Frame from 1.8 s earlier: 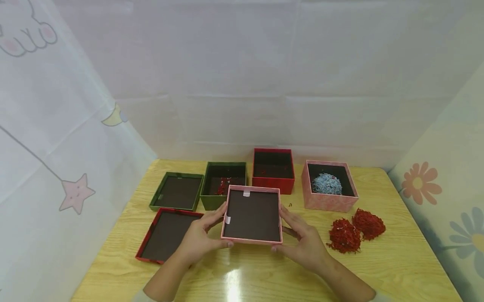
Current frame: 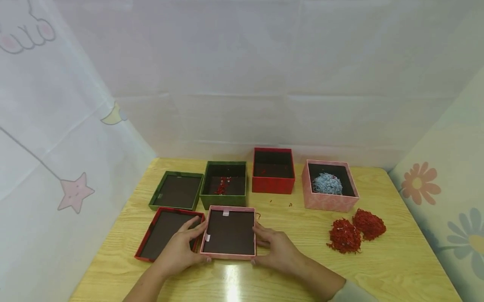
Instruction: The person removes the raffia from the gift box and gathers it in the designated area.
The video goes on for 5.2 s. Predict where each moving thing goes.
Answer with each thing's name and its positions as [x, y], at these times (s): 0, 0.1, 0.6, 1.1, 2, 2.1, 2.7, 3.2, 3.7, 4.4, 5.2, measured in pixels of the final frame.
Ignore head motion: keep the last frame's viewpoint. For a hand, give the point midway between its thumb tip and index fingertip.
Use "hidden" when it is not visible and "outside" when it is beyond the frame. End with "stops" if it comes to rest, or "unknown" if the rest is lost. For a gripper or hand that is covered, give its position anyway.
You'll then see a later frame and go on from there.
left hand: [204, 239] [203, 240] [203, 241] [206, 235] [221, 219] [223, 217] [237, 208] [250, 201] [269, 197] [294, 192] [302, 186]
right hand: [246, 243] [245, 244] [245, 244] [248, 239] [262, 225] [264, 224] [278, 213] [293, 205] [306, 193] [321, 183] [323, 178]

